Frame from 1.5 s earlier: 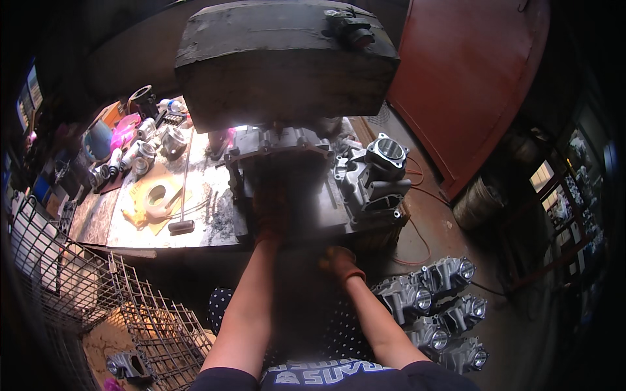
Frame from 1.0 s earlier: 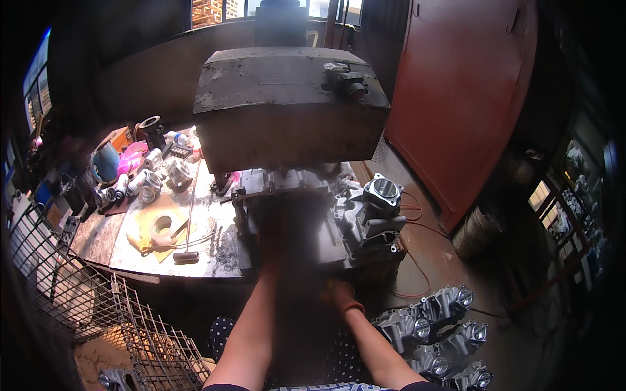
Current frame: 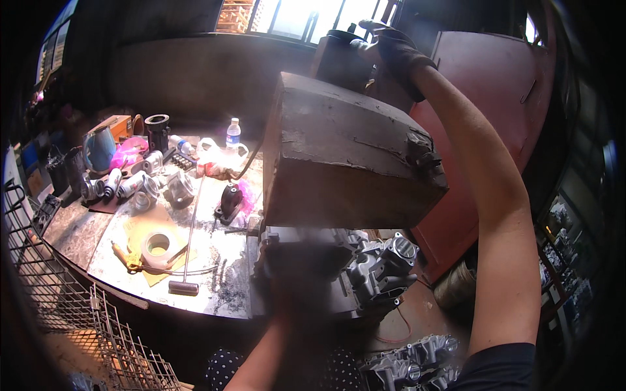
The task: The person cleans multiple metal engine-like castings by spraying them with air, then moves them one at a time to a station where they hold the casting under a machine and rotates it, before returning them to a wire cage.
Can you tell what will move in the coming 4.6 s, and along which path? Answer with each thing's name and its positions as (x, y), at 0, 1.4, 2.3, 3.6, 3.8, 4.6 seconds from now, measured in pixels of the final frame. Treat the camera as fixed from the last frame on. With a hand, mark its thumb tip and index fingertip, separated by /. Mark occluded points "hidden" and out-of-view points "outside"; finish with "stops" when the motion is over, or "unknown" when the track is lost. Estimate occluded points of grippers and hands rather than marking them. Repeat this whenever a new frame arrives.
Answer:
silver metal engine casting: (305, 259) (308, 253) (291, 247) (294, 248) stops
left hand: (305, 273)/(303, 253) (317, 272)/(313, 253) (279, 279)/(283, 261) (293, 284)/(294, 262) stops
right hand: (359, 43)/(362, 30) (352, 347)/(341, 326) (299, 338)/(299, 330) (299, 339)/(299, 329) (300, 340)/(299, 330) (300, 331)/(300, 328)

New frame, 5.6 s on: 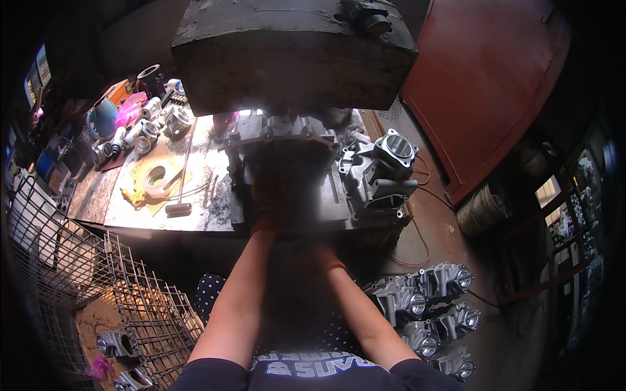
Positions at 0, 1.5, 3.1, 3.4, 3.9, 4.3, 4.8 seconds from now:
right hand: (301, 252)/(305, 244) (310, 236)/(308, 230) (295, 255)/(298, 243) (294, 254)/(297, 243) (295, 254)/(297, 244) (297, 250)/(303, 238) (312, 195)/(326, 183)

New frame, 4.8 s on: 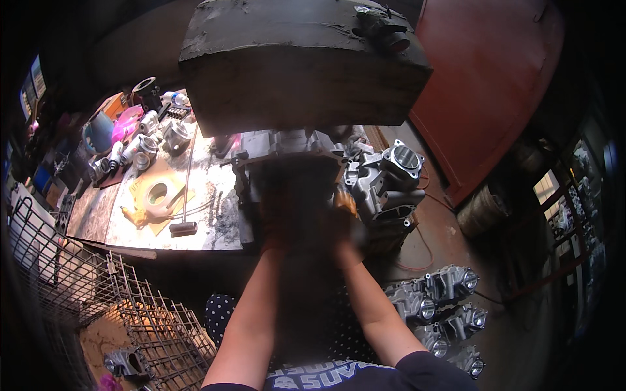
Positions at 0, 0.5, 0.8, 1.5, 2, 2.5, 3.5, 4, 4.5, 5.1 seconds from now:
silver metal engine casting: (291, 174) (293, 174) (292, 175) (297, 174) (282, 171) (360, 258) (409, 389) (412, 379) hidden hidden
left hand: (280, 203)/(280, 184) (296, 204)/(294, 181) (296, 205)/(293, 182) (292, 204)/(273, 181) (241, 164)/(245, 156) (297, 277)/(286, 245) (321, 283)/(341, 270) (148, 286)/(150, 263) unknown
right hand: (321, 208)/(334, 196) (324, 204)/(335, 198) (324, 200)/(336, 195) (331, 202)/(345, 200) (318, 201)/(331, 194) (439, 208)/(429, 209) outside/(431, 381) (434, 361)/(428, 367) (324, 298)/(323, 298) (308, 312)/(311, 310)

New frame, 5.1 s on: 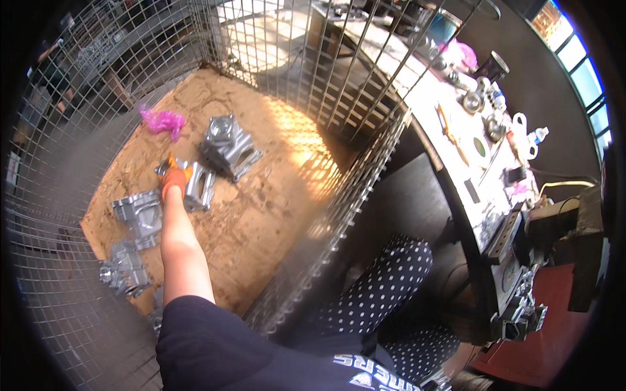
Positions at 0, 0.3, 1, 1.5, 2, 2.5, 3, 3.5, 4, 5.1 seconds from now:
silver metal engine casting: (191, 184) (185, 186) (222, 201) (463, 230) (483, 277) (503, 251) (509, 240) (510, 240) (508, 235) (512, 242)
left hand: (189, 169)/(169, 155) (184, 184)/(154, 179) (197, 198)/(172, 150) (591, 221)/(594, 163) (519, 297)/(538, 276) (509, 219)/(517, 223) (527, 223)/(528, 219) (523, 220)/(525, 216) (516, 222)/(521, 216) (490, 251)/(497, 229)
right hand: (437, 318)/(432, 317) (439, 309)/(434, 309) (474, 292)/(454, 287) (515, 256)/(524, 229) (497, 315)/(500, 312) (524, 287)/(523, 287) (528, 273)/(528, 269) (529, 280)/(531, 275) (523, 271)/(525, 268) unknown

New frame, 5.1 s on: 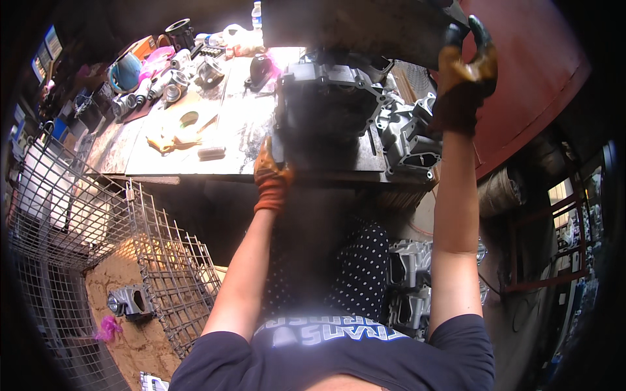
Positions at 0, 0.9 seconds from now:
left hand: (289, 156)/(269, 138) (335, 141)/(332, 114)
right hand: (455, 37)/(467, 29) (327, 232)/(323, 228)

